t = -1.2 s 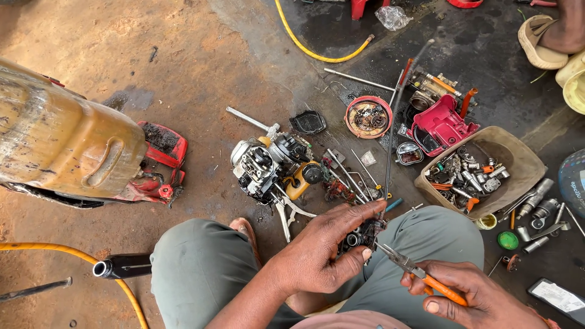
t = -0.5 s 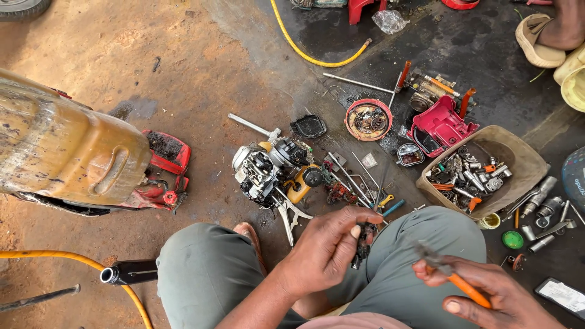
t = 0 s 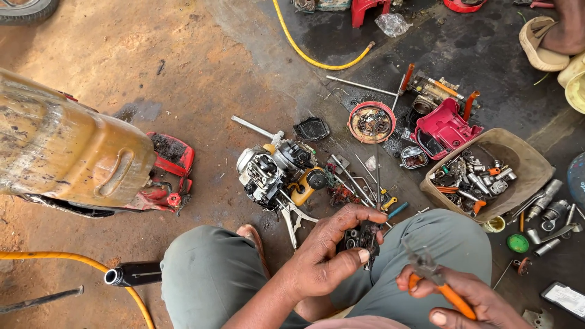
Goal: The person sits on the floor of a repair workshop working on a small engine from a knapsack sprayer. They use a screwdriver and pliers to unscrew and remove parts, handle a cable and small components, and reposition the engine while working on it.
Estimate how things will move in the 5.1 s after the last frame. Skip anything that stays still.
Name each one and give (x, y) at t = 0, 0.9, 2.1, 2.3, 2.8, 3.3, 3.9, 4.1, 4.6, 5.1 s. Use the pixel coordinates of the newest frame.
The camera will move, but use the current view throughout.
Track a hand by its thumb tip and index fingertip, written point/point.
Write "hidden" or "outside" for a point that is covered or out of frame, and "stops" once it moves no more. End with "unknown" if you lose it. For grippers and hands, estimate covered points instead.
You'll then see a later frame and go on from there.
orange-handled pliers: (433, 277) (418, 279) (398, 279) (395, 279) (403, 276) (409, 279) (409, 275) (408, 276) (408, 276) (407, 281)
left hand: (364, 260)/(382, 216) (367, 244)/(386, 222) (362, 260)/(387, 232) (363, 258)/(386, 234) (366, 250)/(386, 226) (356, 244)/(379, 223) (361, 253)/(383, 226) (361, 252)/(384, 227) (359, 251)/(383, 225) (362, 246)/(383, 225)
right hand: (436, 310)/(421, 289) (427, 307)/(424, 305) (401, 305)/(388, 277) (403, 309)/(383, 290) (410, 309)/(388, 286) (414, 308)/(405, 298) (411, 302)/(400, 283) (413, 303)/(410, 299) (411, 304)/(408, 303) (409, 306)/(400, 297)

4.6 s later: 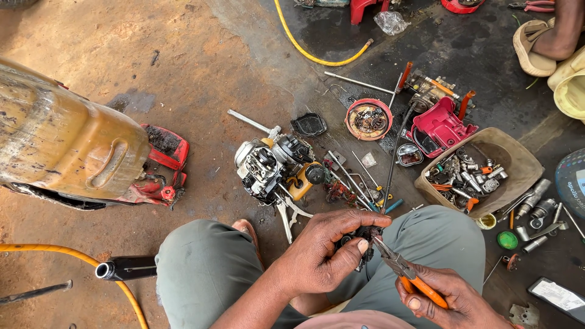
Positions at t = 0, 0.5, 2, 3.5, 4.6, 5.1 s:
orange-handled pliers: (405, 271) (404, 276) (403, 267) (416, 257) (348, 190) (348, 190)
black carburetor with attached cable: (362, 243) (361, 241) (363, 238) (362, 238) (313, 212) (234, 179)
left hand: (362, 246)/(386, 220) (364, 241)/(386, 220) (363, 234)/(383, 215) (370, 234)/(387, 217) (322, 230)/(310, 164) (253, 203)/(188, 167)
right hand: (409, 298)/(405, 297) (406, 300)/(397, 291) (398, 292)/(387, 267) (414, 290)/(395, 276) (366, 194)/(364, 185) (335, 221)/(332, 217)

